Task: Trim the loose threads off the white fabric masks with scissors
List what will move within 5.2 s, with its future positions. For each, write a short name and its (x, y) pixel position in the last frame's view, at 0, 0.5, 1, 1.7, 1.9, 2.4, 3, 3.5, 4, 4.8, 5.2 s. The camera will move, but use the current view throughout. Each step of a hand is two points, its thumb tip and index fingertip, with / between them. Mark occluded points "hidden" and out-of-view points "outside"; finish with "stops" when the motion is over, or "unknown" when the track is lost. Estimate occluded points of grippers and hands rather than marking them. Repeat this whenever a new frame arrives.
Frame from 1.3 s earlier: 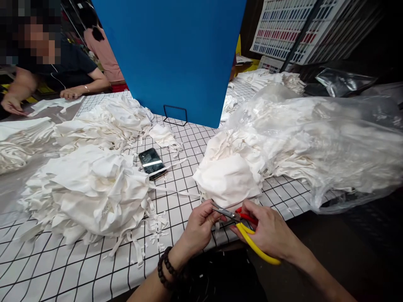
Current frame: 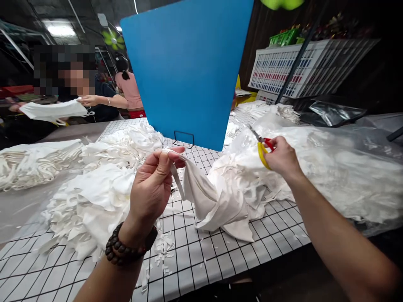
scissors with red and yellow handles: hidden hidden (211, 196) (183, 189) (202, 206) (225, 225) (189, 225) (193, 232) (206, 244) stops
white fabric mask: (205, 195) (168, 193) (169, 220) (158, 225) (155, 234) (158, 236) (156, 234) (159, 231) stops
left hand: (166, 155)/(175, 159) (106, 177)/(107, 177) (153, 259)/(156, 272) (145, 252)/(152, 252) (181, 233)/(200, 235) (179, 238)/(188, 234) (173, 239)/(181, 240) (172, 241)/(181, 242) (177, 241)/(183, 245) (178, 243)/(185, 252) (178, 244)/(184, 253)

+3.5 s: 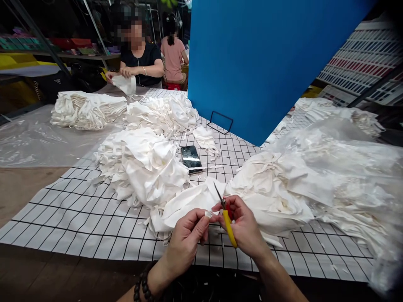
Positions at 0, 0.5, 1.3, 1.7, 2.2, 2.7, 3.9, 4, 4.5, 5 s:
scissors with red and yellow handles: (227, 216) (236, 233) (235, 235) (235, 235) (253, 231) hidden (265, 223) (259, 223) (281, 238) (317, 247)
white fabric mask: (191, 202) (193, 201) (193, 201) (193, 202) (197, 199) (146, 137) (153, 162) stops
white fabric mask: hidden hidden hidden hidden hidden hidden (266, 196) (264, 196) (277, 202) (278, 205)
left hand: (207, 217)/(214, 221) (211, 219)/(215, 225) (212, 221)/(215, 231) (212, 223)/(215, 233) (208, 221)/(209, 215) (140, 129)/(130, 121) (240, 210)/(237, 208) (239, 209)/(238, 208) (255, 212)/(256, 211) (284, 223)/(286, 241)
right hand: (215, 217)/(225, 208) (227, 245)/(235, 225) (226, 240)/(237, 231) (224, 243)/(237, 232) (237, 233)/(252, 229) unknown

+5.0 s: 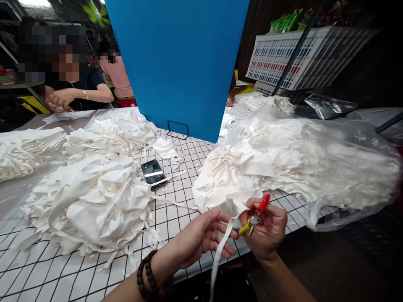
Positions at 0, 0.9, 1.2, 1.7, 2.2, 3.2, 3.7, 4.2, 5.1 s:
scissors with red and yellow handles: (254, 218) (250, 223) (250, 230) (253, 242) (252, 243) (263, 219) (246, 219) (236, 214) (218, 207)
white fabric mask: (227, 193) (226, 197) (225, 197) (227, 200) (226, 201) (223, 203) (220, 201) (215, 197) (180, 199)
left hand: (224, 210)/(232, 224) (226, 223)/(229, 229) (226, 219)/(230, 225) (229, 228)/(232, 236) (228, 229)/(233, 238) (207, 208)/(210, 214) (188, 198)/(193, 203) (163, 216)/(166, 228) (200, 204)/(205, 206)
right hand: (242, 210)/(258, 207) (234, 218)/(246, 212) (237, 224)/(246, 215) (247, 250)/(253, 236) (248, 251)/(253, 240) (254, 222)/(263, 213) (247, 219)/(250, 211) unknown

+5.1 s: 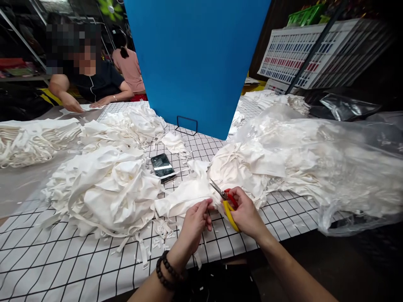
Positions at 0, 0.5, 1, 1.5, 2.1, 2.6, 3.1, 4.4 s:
scissors with red and yellow handles: (227, 203) (233, 208) (209, 211) (230, 227) (226, 230) (226, 232) (225, 232) (233, 181)
white fabric mask: (189, 193) (187, 195) (179, 199) (178, 201) (179, 202) (178, 202) (178, 202) (120, 182)
left hand: (209, 199)/(214, 201) (209, 208)/(210, 211) (195, 214)/(200, 218) (197, 216)/(203, 223) (203, 221)/(209, 230) (203, 221)/(209, 232) (204, 222)/(209, 231) (125, 143)/(107, 141)
right hand: (220, 207)/(227, 198) (219, 207)/(226, 198) (197, 213)/(208, 201) (220, 240)/(229, 219) (221, 240)/(226, 224) (221, 240)/(229, 228) (218, 240)/(228, 227) (229, 184)/(235, 178)

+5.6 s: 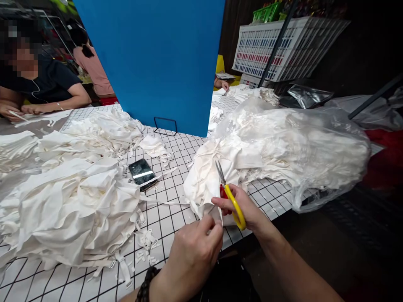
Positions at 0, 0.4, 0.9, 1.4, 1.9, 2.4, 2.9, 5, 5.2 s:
scissors with red and yellow handles: (228, 195) (231, 204) (236, 214) (233, 216) (239, 225) (239, 227) (238, 227) hidden (207, 220)
white fabric mask: (207, 191) (210, 193) (210, 192) (213, 189) (216, 189) (215, 190) (215, 189) (197, 227) (184, 220)
left hand: (219, 232)/(221, 236) (218, 226)/(215, 219) (218, 217)/(221, 225) (212, 209)/(217, 213) (214, 214)/(219, 218) (216, 217)/(219, 223) (217, 217)/(221, 223) (187, 221)/(196, 225) (187, 227)/(196, 231)
right hand: (214, 198)/(223, 196) (214, 210)/(222, 202) (221, 210)/(227, 199) (218, 215)/(227, 204) (230, 233)/(239, 219) (234, 232)/(239, 222) (232, 231)/(243, 224) unknown

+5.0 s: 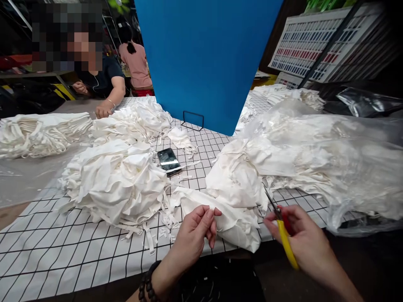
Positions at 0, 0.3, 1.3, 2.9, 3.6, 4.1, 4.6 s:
scissors with red and yellow handles: hidden (233, 213) (243, 227) (226, 188) (235, 208) (252, 197) (243, 198)
white fabric mask: (220, 218) (208, 208) (208, 210) (108, 195) stops
left hand: (215, 210)/(221, 216) (215, 215)/(221, 221) (220, 217)/(225, 223) (106, 128)/(101, 139) (223, 214)/(217, 218) (229, 210)/(225, 217) (233, 207)/(234, 217)

